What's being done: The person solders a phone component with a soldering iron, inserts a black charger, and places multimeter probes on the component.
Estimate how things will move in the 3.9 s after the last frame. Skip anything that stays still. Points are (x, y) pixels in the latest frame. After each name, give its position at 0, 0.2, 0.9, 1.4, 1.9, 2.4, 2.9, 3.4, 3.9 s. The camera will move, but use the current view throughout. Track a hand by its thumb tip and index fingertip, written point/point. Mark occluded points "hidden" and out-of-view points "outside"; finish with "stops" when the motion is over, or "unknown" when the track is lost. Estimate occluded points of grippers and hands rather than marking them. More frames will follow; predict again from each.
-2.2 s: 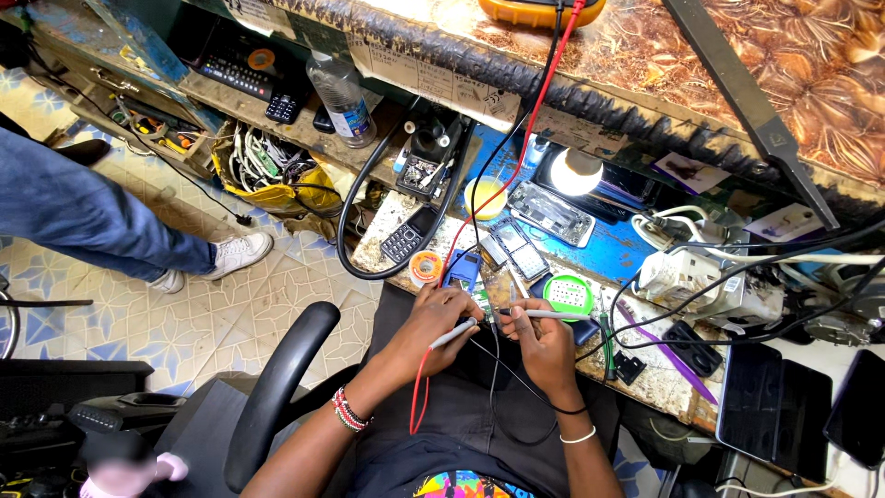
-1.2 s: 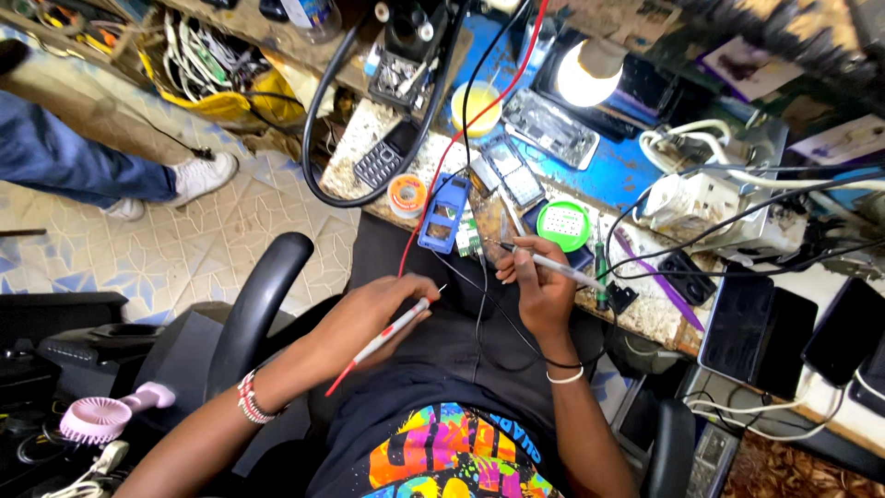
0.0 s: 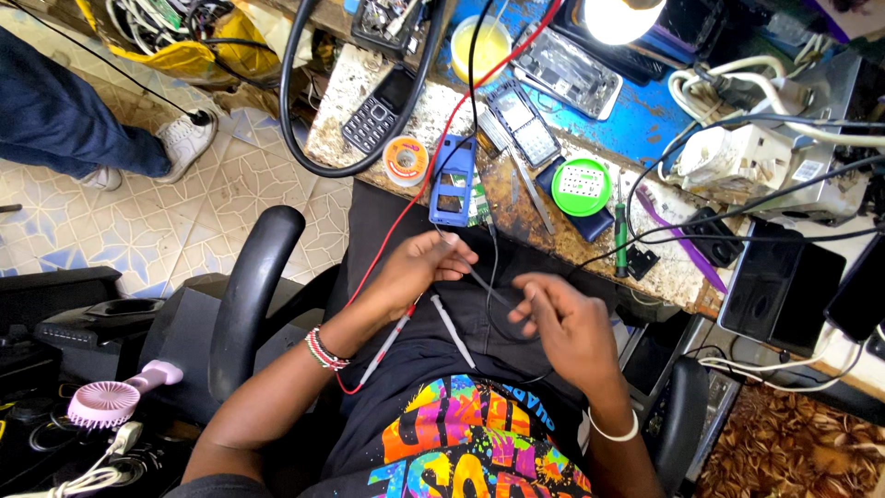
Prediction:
blue phone housing with green circuit board: (455, 181) (455, 181) (455, 181) (462, 190) (461, 215) (468, 235) (464, 256) (446, 285) (453, 318)
black charger cable: (495, 249) (495, 249) (497, 235) (501, 242) (508, 251) (516, 256) (515, 266) (520, 284) (525, 311)
left hand: (453, 237)/(466, 250) (426, 236)/(434, 250) (452, 228)/(457, 247) (476, 207)/(476, 227) (475, 222)/(481, 228) (478, 223)/(488, 230) (483, 238)/(491, 223) (507, 275)/(488, 235) (507, 293)/(502, 261)
right hand: (529, 290)/(513, 281) (511, 301)/(502, 291) (492, 230)/(502, 223) (492, 246)/(505, 237) (502, 258)/(513, 252) (509, 263)/(519, 257) (510, 276)/(520, 266) (511, 288)/(529, 273) (513, 308)/(532, 298)

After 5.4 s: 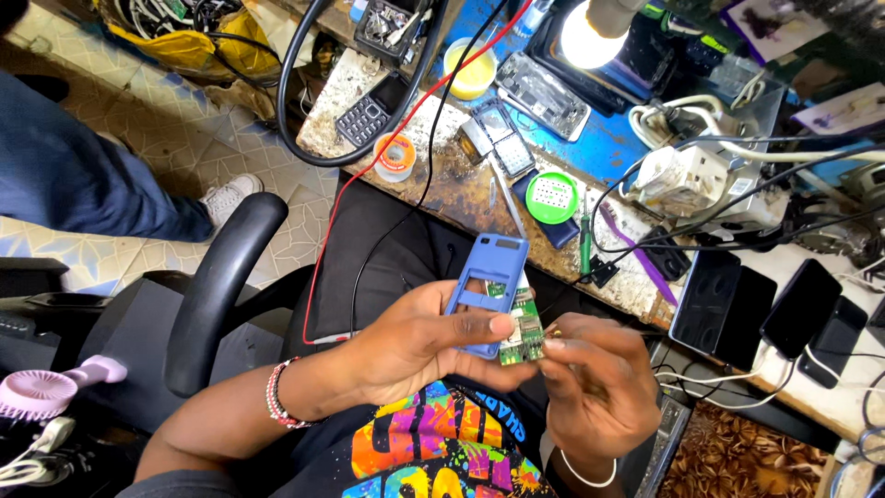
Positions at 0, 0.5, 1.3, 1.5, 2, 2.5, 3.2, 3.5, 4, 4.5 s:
blue phone housing with green circuit board: (494, 295) (457, 306) (440, 271) (436, 271) (440, 319) (446, 325) (481, 310) (486, 320) (487, 324) (479, 313)
left hand: (505, 325)/(523, 320) (473, 327)/(474, 336) (466, 308)/(463, 304) (474, 324)/(456, 289) (472, 362)/(457, 313) (474, 371)/(449, 316) (462, 375)/(452, 326) (461, 377)/(445, 333) (459, 381)/(442, 337) (458, 377)/(447, 327)
right hand: (551, 361)/(554, 343) (506, 346)/(503, 335) (503, 331)/(501, 316) (507, 344)/(513, 326) (502, 367)/(509, 352) (501, 371)/(507, 364) (497, 402)/(502, 400) (498, 409)/(507, 408) (499, 413)/(508, 412) (494, 406)/(501, 402)

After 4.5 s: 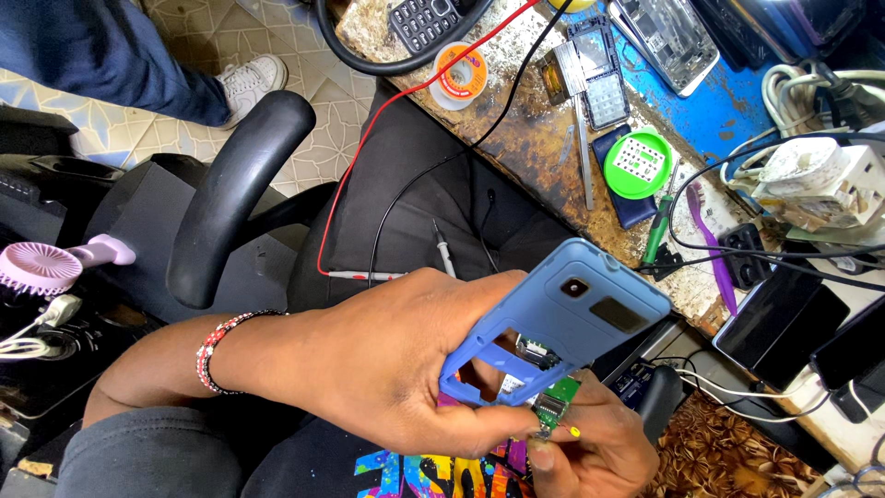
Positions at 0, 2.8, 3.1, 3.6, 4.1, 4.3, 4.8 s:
blue phone housing with green circuit board: (552, 328) (514, 329) (531, 340) (536, 337) (540, 350) stops
soldering iron: hidden (769, 490) outside outside outside stops
left hand: (524, 425)/(520, 358) (518, 438)/(502, 384) (535, 446)/(535, 394) (533, 440)/(537, 399) (538, 453)/(535, 402) (541, 456)/(536, 401) (543, 457)/(541, 397)
right hand: (542, 435)/(547, 425) (813, 479)/(772, 477) outside/(758, 491) outside outside outside outside

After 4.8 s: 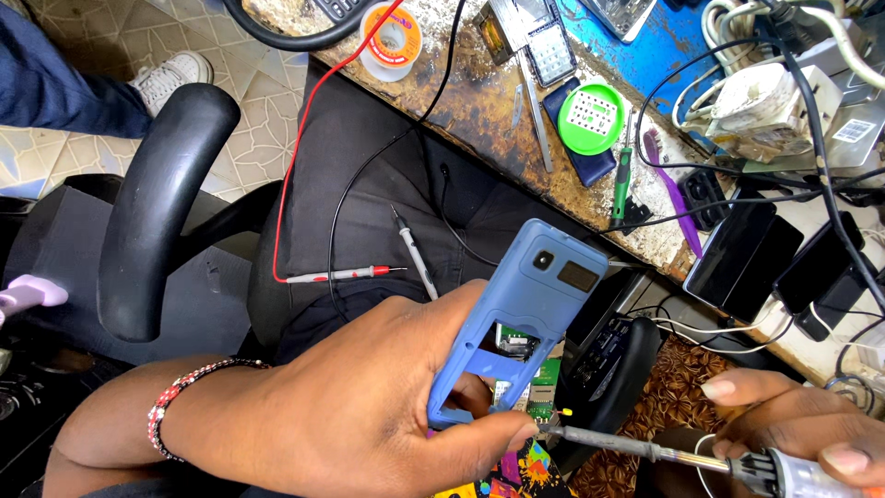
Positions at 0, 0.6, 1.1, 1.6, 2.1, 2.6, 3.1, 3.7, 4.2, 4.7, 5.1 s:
right hand: (781, 477)/(787, 457) (839, 462)/(777, 466) (821, 459)/(766, 461) (825, 443)/(768, 457) (829, 452)/(730, 465) (826, 458)/(736, 465) (832, 447)/(727, 474) (825, 449)/(759, 464) (832, 453)/(768, 467) (836, 451)/(762, 466) (832, 440)/(727, 467)

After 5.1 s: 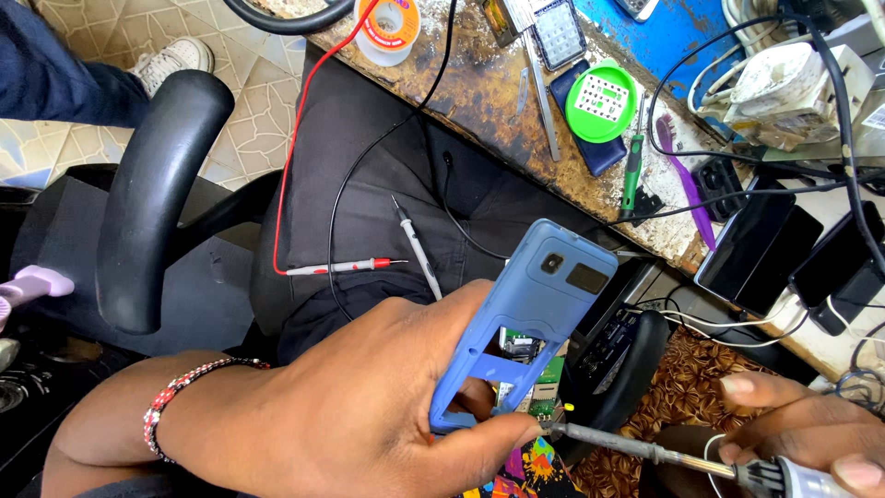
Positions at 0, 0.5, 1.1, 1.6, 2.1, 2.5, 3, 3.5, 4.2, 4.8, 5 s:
blue phone housing with green circuit board: (521, 326) (524, 327) (522, 326) (519, 315) (511, 287) (512, 284) (514, 280) (516, 286) (522, 292) (518, 302) (519, 308)
soldering iron: (737, 473) (740, 474) (739, 475) (739, 479) (731, 474) (739, 436) (713, 429) (703, 433) (688, 439) (746, 473) (765, 470)
left hand: (533, 432)/(526, 363) (533, 430)/(530, 362) (531, 431)/(528, 366) (529, 418)/(517, 356) (525, 378)/(505, 328) (525, 374)/(507, 322) (524, 367)/(505, 315) (524, 370)/(505, 318) (521, 376)/(512, 312) (520, 393)/(513, 331) (523, 404)/(520, 342)
right hand: (854, 443)/(739, 466) (847, 445)/(753, 464) (848, 448)/(739, 474) (758, 480)/(772, 410) (828, 466)/(783, 429) (792, 461)/(766, 446) (773, 461)/(750, 444) outside/(802, 436) (755, 438)/(719, 354) outside/(817, 459) (816, 493)/outside

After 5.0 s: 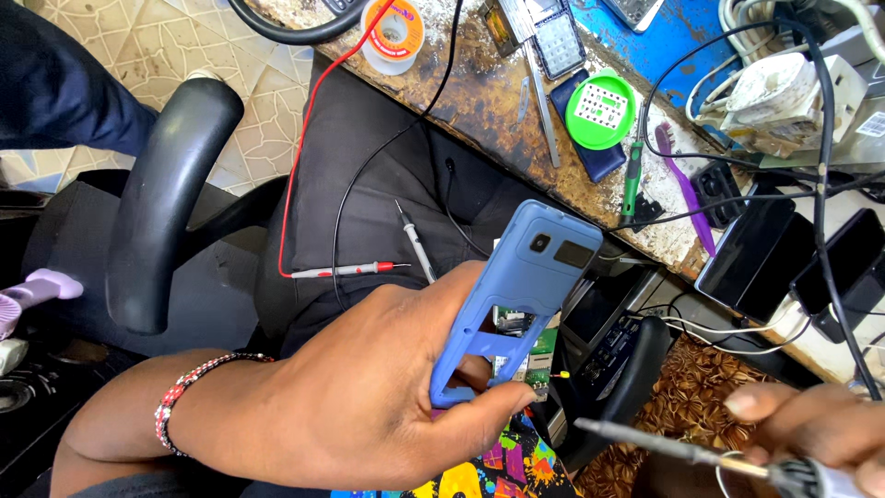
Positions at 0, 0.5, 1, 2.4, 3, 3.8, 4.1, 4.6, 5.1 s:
soldering iron: (763, 472) (727, 447) (722, 442) (723, 462) (718, 460) (721, 463) (718, 462) (723, 467) (724, 469)
right hand: (813, 494)/outside (780, 485)/(813, 450) (785, 481)/(803, 443) (812, 488)/(801, 458) (821, 489)/(800, 451) (814, 472)/(793, 456) (816, 466)/(791, 465) (825, 463)/(753, 490) (826, 460)/(747, 489)

